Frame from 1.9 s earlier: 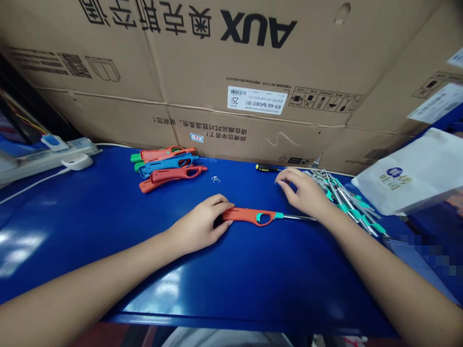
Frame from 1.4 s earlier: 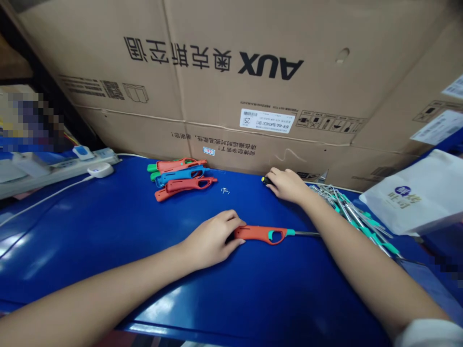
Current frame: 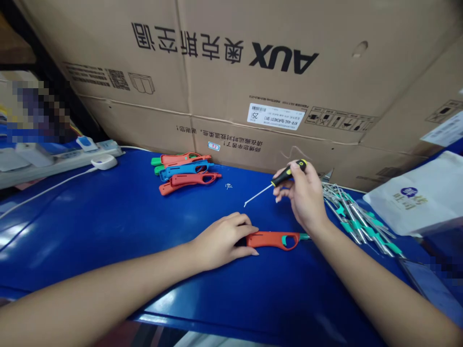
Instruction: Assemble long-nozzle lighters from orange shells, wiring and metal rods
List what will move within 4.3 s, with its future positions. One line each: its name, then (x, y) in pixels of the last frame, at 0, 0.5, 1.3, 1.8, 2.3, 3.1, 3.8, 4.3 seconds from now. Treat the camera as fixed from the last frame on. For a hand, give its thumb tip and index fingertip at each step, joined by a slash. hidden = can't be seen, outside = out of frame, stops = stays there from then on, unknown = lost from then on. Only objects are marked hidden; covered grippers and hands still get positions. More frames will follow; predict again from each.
black and yellow screwdriver: (279, 179) (294, 206) (289, 210) (303, 210) (300, 214) (299, 217) (304, 221) (300, 227)
small silver screw: (245, 204) (261, 226) (259, 230) (260, 239) (259, 240) (259, 240) (262, 242) hidden
left hand: (259, 256)/(260, 234) (263, 261)/(267, 237) (262, 235)/(261, 235) (259, 238)/(258, 240) (258, 243)/(259, 244) (258, 243)/(258, 244) (267, 264)/(269, 232) (260, 262)/(271, 241)
right hand: (290, 161)/(291, 167) (303, 192)/(302, 198) (299, 196)/(297, 200) (318, 193)/(313, 196) (315, 200)/(310, 198) (312, 209)/(309, 200) (293, 227)/(324, 204) (285, 237)/(314, 209)

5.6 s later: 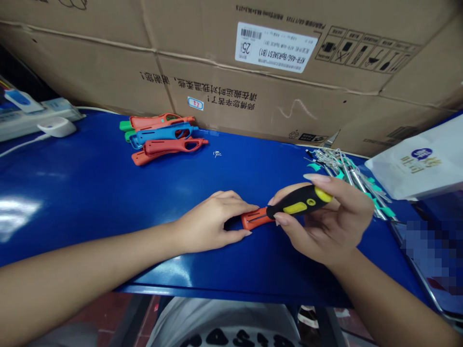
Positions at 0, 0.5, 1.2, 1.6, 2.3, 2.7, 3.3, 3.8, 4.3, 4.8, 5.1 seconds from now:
orange long-nozzle lighter with green trigger: (260, 218) (258, 219) (267, 218) (258, 219) (267, 217) (265, 218) (271, 216) (269, 215) (268, 215) (264, 218) (265, 216)
black and yellow screwdriver: (292, 203) (283, 204) (285, 197) (286, 205) (274, 194) (283, 199) (283, 195) (291, 205) (280, 200) (295, 213) (292, 207)
left hand: (249, 233)/(262, 216) (248, 233)/(259, 222) (250, 233)/(265, 215) (250, 233)/(266, 220) (251, 234)/(261, 220) (250, 234)/(262, 216) (251, 232)/(256, 217) (251, 231)/(247, 215) stops
right hand: (271, 216)/(315, 180) (267, 217)/(299, 180) (288, 205)/(289, 166) (283, 213)/(294, 178) (267, 202)/(255, 166) (266, 203)/(260, 170) (281, 198)/(272, 171) (289, 204)/(276, 171) (292, 200)/(276, 170) (285, 208)/(277, 185) (280, 206)/(278, 180)

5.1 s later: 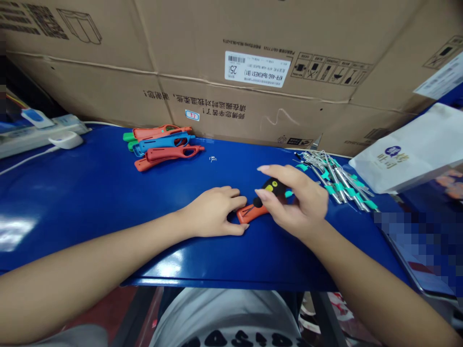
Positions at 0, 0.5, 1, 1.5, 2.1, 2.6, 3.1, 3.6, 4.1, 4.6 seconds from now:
orange long-nozzle lighter with green trigger: (257, 211) (258, 209) (257, 210) (249, 213) (258, 209) (253, 211) (245, 214) (243, 215) (253, 204) (260, 199)
black and yellow screwdriver: (269, 191) (262, 188) (256, 192) (267, 198) (258, 191) (263, 188) (272, 198) (267, 202) (300, 170) (293, 159)
left hand: (246, 225)/(243, 213) (246, 226)/(242, 214) (246, 225)/(243, 215) (247, 225)/(242, 215) (247, 225)/(242, 215) (247, 224)/(242, 215) (246, 222)/(244, 214) (246, 220)/(246, 212) (239, 221)/(230, 212) (252, 211)/(256, 196)
right hand: (262, 192)/(257, 170) (267, 185)/(254, 158) (262, 196)/(247, 171) (256, 203)/(246, 182) (266, 192)/(248, 172) (251, 197)/(255, 174) (252, 200)/(255, 185) (248, 202)/(249, 191) (285, 167)/(298, 152) (295, 160)/(309, 163)

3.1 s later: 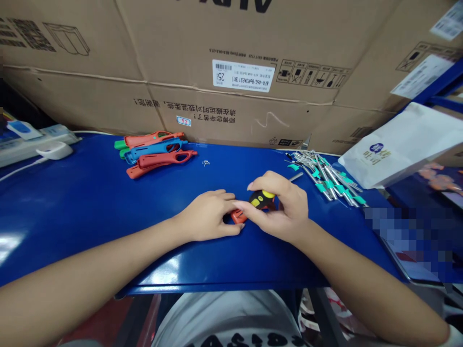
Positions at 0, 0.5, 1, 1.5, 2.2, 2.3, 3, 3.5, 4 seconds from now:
orange long-nozzle lighter with green trigger: (239, 216) (237, 217) (248, 206) (255, 201) (238, 149) (238, 147) (241, 146) (239, 146) (235, 146)
black and yellow screwdriver: (260, 200) (265, 204) (307, 170) (296, 159) (297, 156) (295, 158) (289, 167) (291, 168) (292, 162)
left hand: (240, 224)/(238, 216) (240, 222)/(240, 215) (233, 224)/(224, 216) (246, 213)/(249, 198) (232, 150)/(235, 147) (231, 149)/(235, 145) (236, 148)/(238, 145) (234, 148)/(236, 149) (233, 155)/(234, 150)
right hand: (242, 203)/(243, 188) (238, 204)/(239, 194) (270, 170)/(282, 155) (283, 161)/(297, 164) (289, 156)/(288, 157) (286, 157)/(285, 158) (281, 166)/(277, 165) (282, 166)/(278, 167) (284, 162)/(282, 161)

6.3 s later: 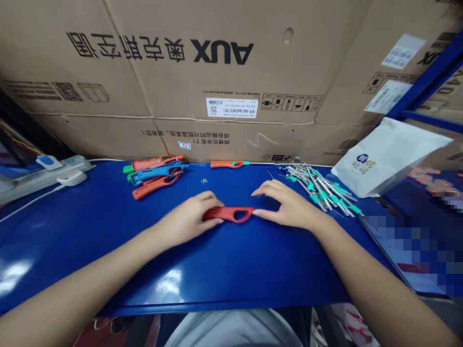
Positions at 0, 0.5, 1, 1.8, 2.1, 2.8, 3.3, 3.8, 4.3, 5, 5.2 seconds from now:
black and yellow screwdriver: (275, 181) (275, 181) (279, 182) (295, 181) (296, 182) (299, 188) stops
red-orange lighter shell half: (229, 214) (241, 214) (243, 214) (242, 215) (242, 215) (240, 215) (237, 238) (237, 235) (237, 231) (235, 225) (236, 223)
left hand: (219, 216)/(222, 208) (228, 223)/(233, 209) (228, 223)/(231, 211) (227, 223)/(232, 211) (227, 223)/(232, 210) (229, 223)/(232, 203) (229, 220)/(232, 207) (226, 217)/(231, 208) (222, 226)/(227, 218) (220, 217)/(226, 217) (217, 214)/(223, 214)
right hand: (256, 213)/(252, 200) (251, 225)/(252, 216) (273, 191)/(273, 185) (293, 186)/(294, 177) (277, 186)/(277, 178) (255, 202)/(251, 206) (244, 227)/(247, 228) (250, 226)/(248, 214) (253, 221)/(249, 221) (251, 220)/(246, 217) (272, 188)/(270, 186)

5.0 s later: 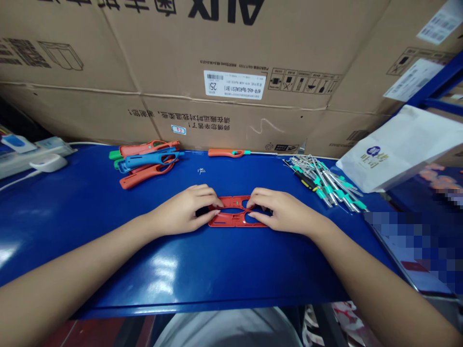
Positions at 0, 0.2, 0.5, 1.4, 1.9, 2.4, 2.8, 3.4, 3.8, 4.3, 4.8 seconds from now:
red-orange lighter shell half: (234, 221) (235, 218) (236, 219) (230, 209) (222, 207) stops
red-orange lighter shell half: (234, 201) (234, 199) (237, 199) (225, 189) (217, 188) stops
metal nozzle rod with white wire: hidden hidden (324, 169) (309, 149) (255, 185) (250, 191) (249, 193) (250, 201) (250, 202) (251, 206) (249, 201)
left hand: (217, 211)/(224, 210) (214, 208)/(221, 207) (221, 222)/(236, 206) (220, 221)/(234, 205) (217, 214)/(228, 204) (219, 204)/(215, 193) (215, 203)/(217, 197) (216, 198)/(220, 195) (218, 205)/(226, 201) (219, 209)/(225, 205) (215, 205)/(219, 203)
right hand: (251, 215)/(246, 211) (276, 181)/(273, 178) (320, 172)/(320, 172) (309, 159)/(311, 158) (261, 189)/(259, 190) (255, 195)/(251, 196) (253, 198)/(250, 198) (252, 205)/(250, 204) (246, 204)/(263, 208) (246, 210)/(266, 211) (253, 202)/(249, 204)

